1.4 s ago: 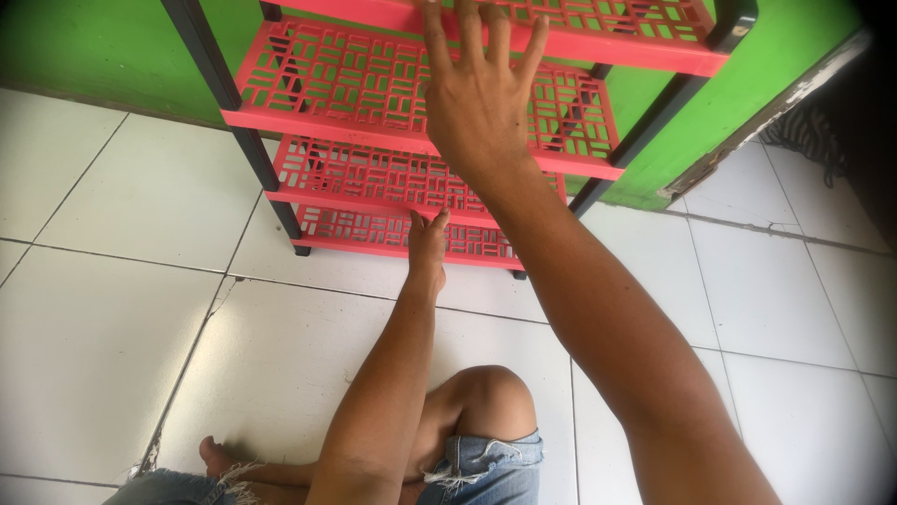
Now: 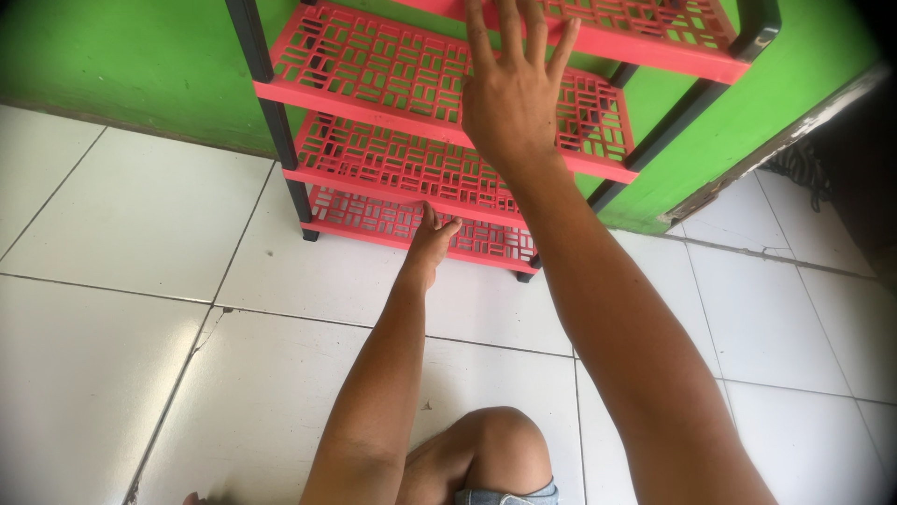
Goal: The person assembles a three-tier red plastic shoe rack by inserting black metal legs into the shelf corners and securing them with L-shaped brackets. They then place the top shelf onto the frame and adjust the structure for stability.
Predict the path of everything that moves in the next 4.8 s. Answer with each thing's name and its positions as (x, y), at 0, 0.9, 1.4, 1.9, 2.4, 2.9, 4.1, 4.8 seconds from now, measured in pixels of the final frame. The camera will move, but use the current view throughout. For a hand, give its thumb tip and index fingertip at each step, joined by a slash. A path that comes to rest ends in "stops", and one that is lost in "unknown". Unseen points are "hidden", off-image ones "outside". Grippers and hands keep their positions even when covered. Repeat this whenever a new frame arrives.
left hand: (460, 218)/(421, 203) (439, 165)/(419, 125) (480, 152)/(452, 87) (445, 218)/(455, 141) (352, 271)/(341, 172) (354, 289)/(336, 212) (418, 347)/(405, 296) (410, 368)/(399, 323)
right hand: (481, 80)/outside (469, 82)/outside (499, 149)/(537, 91) (464, 230)/(489, 150) (396, 291)/(420, 197) (492, 292)/(525, 224) (460, 350)/(483, 307) (427, 368)/(445, 330)

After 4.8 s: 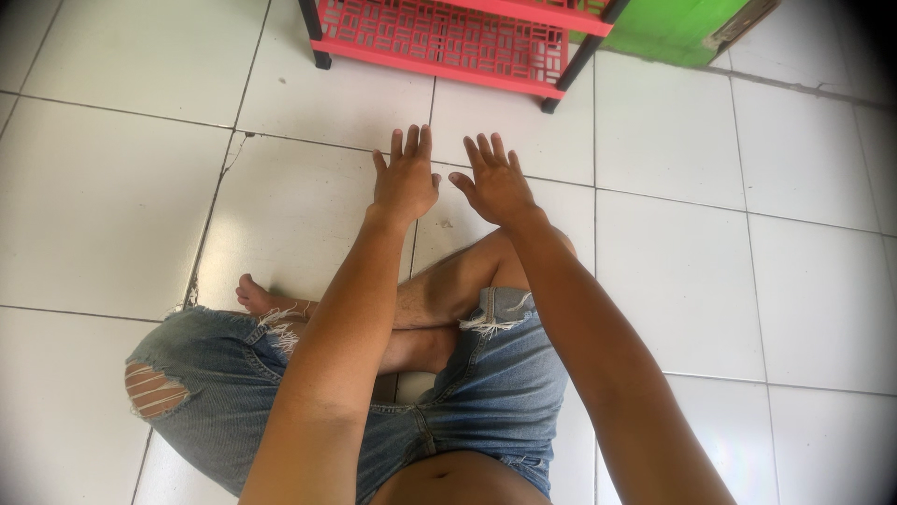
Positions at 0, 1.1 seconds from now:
left hand: (435, 180)/(423, 130) (426, 113)/(414, 65)

